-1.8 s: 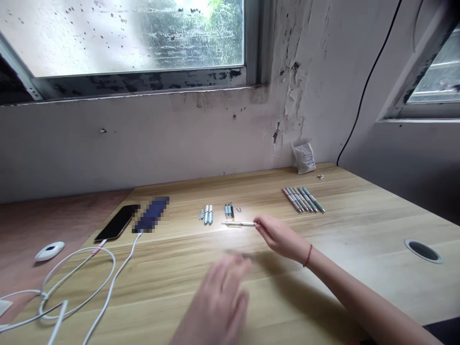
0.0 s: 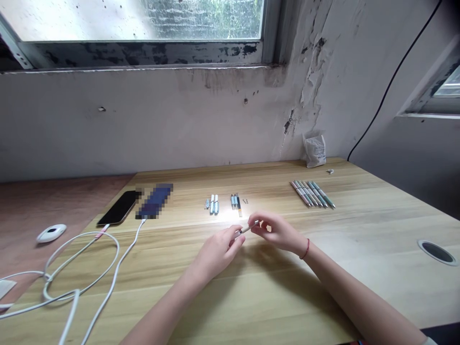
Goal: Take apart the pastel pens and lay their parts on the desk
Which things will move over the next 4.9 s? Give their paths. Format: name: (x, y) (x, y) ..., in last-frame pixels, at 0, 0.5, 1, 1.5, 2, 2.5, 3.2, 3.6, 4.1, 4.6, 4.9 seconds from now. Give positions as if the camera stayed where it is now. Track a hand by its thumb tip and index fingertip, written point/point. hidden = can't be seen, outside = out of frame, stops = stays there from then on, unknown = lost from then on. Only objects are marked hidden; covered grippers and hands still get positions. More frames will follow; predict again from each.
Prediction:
cream pen barrel: (246, 229) (248, 229) (258, 218) (260, 208) (244, 229) (243, 226) (241, 228) (233, 222) (239, 227) (242, 225) (244, 227)
cream pen grip section: hidden hidden hidden (232, 229) (228, 233) (226, 231) (225, 230) (219, 227) (225, 230) stops
black ink refill: hidden hidden (249, 227) (236, 218) (235, 220) (231, 216) (229, 216) (220, 214) (226, 216) stops
left hand: (242, 237)/(246, 233) (243, 236)/(246, 236) (243, 234)/(247, 239) (242, 228)/(243, 226) (240, 228)/(239, 239) (237, 228)/(235, 241) (236, 226)/(231, 243) (231, 219)/(233, 232) (240, 225)/(238, 226) (240, 227)/(238, 226) (241, 230)/(240, 228)
right hand: (251, 230)/(249, 227) (251, 230)/(250, 229) (260, 221)/(257, 214) (266, 210)/(266, 202) (250, 226)/(252, 238) (250, 225)/(248, 228) (249, 230)/(244, 226) (251, 227)/(249, 223) (246, 233)/(243, 233) (255, 226)/(248, 223) (253, 226)/(254, 235)

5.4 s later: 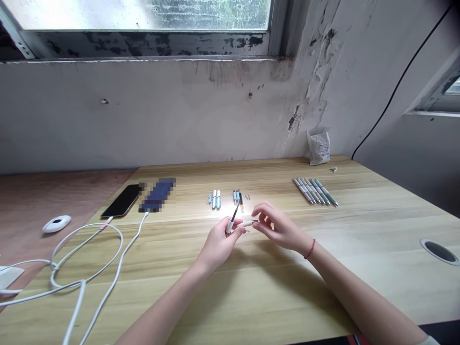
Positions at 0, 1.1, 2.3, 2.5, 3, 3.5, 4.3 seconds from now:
cream pen barrel: (247, 223) (232, 211) (230, 191) (225, 190) hidden hidden hidden
cream pen grip section: (229, 227) (220, 220) hidden hidden hidden hidden (231, 196)
black ink refill: (234, 213) (223, 207) (223, 192) (221, 191) hidden hidden hidden
left hand: (245, 227)/(243, 225) (230, 214)/(229, 222) (229, 194)/(228, 197) (227, 195)/(227, 200) (230, 196)/(230, 202) (231, 194)/(229, 201) (242, 198)/(242, 209)
right hand: (254, 224)/(254, 225) (252, 212)/(254, 219) (257, 199)/(252, 201) (256, 199)/(251, 200) (246, 204)/(244, 207) (247, 204)/(244, 206) (244, 194)/(241, 199)

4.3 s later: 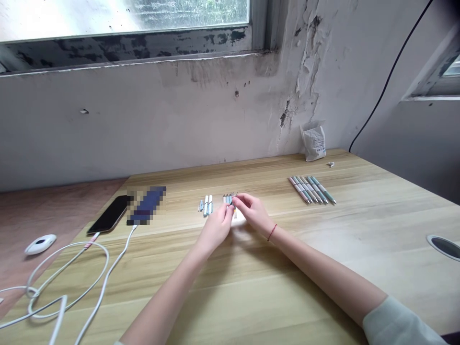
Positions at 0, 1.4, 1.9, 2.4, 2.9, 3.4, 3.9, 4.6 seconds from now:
cream pen barrel: hidden (219, 218) (221, 226) (232, 216) (243, 210) (247, 209) (239, 219) (238, 226)
small cream pen clicker: hidden hidden hidden hidden hidden (220, 213) (187, 207) hidden
left hand: (232, 206)/(234, 216) (222, 220)/(227, 213) (216, 209)/(220, 206) (227, 217)/(229, 215) (232, 220)/(234, 218) (215, 210)/(213, 209) (188, 204)/(188, 201) (193, 206)/(194, 204)
right hand: (234, 201)/(232, 206) (240, 216)/(237, 210) (232, 227)/(232, 220) (237, 220)/(235, 215) (248, 208)/(249, 206) (254, 206)/(254, 196) (244, 216)/(245, 207) (241, 220)/(241, 211)

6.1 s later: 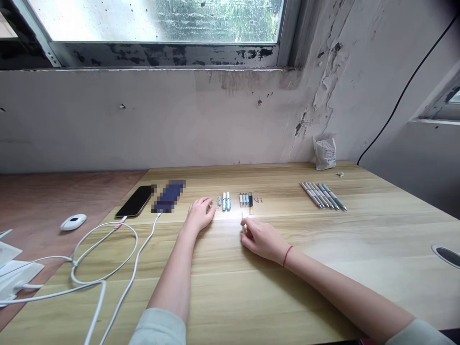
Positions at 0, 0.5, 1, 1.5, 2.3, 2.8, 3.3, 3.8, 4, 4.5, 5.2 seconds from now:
cream pen barrel: (243, 220) (234, 210) (232, 201) stops
pink pen: (310, 196) (310, 196) (310, 196) (310, 196) (310, 196) (310, 196) (310, 196) (310, 196) (310, 196) (309, 193) (273, 222)
left hand: (214, 208)/(215, 200) (226, 210)/(226, 198) (228, 211)/(231, 202) unknown
right hand: (245, 233)/(242, 230) (238, 222)/(235, 220) (234, 212)/(233, 211) (233, 209)/(231, 206) (235, 211)/(235, 211) (235, 212)/(235, 212) (236, 212)/(236, 213) (258, 210)/(254, 208) (303, 202)/(300, 199) (313, 200)/(312, 201) (276, 223)/(274, 228)

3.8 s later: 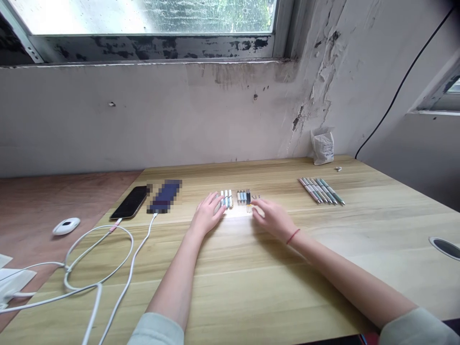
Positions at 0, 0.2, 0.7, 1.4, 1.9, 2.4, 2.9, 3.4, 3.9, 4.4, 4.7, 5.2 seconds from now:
pink pen: (308, 191) (308, 191) (312, 188) (283, 217) (283, 216) (286, 218) (282, 214) (282, 215) (299, 209) (274, 220) (271, 222) (255, 219)
pink pen grip section: hidden hidden hidden hidden hidden hidden (278, 218) (274, 217) (278, 206) (269, 191) (274, 180) (281, 185)
black ink refill: hidden hidden hidden hidden hidden hidden hidden hidden hidden (265, 204) (264, 201) (246, 194)
left hand: (225, 207)/(225, 197) (223, 203)/(223, 193) (251, 217)/(259, 214) (265, 223)/(260, 223) (266, 223)/(262, 226) (270, 221)/(270, 231) (265, 222)/(263, 225) (270, 224)/(272, 220) (277, 219)/(278, 222) (264, 209)/(268, 214) (263, 209)/(266, 215) (248, 202)/(250, 204)
right hand: (256, 208)/(252, 205) (301, 198)/(298, 195) (311, 196)/(310, 197) (274, 221)/(272, 226) (276, 222)/(274, 227) (279, 218)/(275, 226) (278, 218)/(277, 219) (281, 215)/(278, 218) (280, 206)/(273, 203) (271, 194)/(266, 181) (279, 183)/(276, 168) (283, 182)/(282, 176)

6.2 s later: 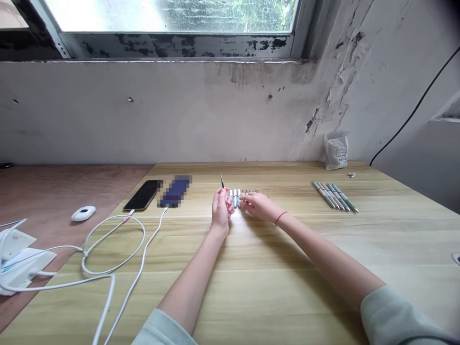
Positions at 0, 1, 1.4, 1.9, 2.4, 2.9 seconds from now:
pink pen: (226, 202) (243, 204) (250, 210) (253, 213) (255, 212) (256, 216)
black ink refill: (223, 184) (249, 194) (253, 196) (260, 202) (272, 204) (264, 203)
left hand: (226, 189)/(228, 192) (249, 198)/(252, 202) (255, 202)/(257, 206) (261, 206)/(263, 209) (256, 215)/(261, 213) (257, 218)/(260, 213)
right hand: (244, 205)/(240, 203) (252, 187)/(248, 188) (275, 192)/(274, 188) (266, 203)/(259, 202) (269, 196)/(271, 196) (267, 201)/(265, 203)

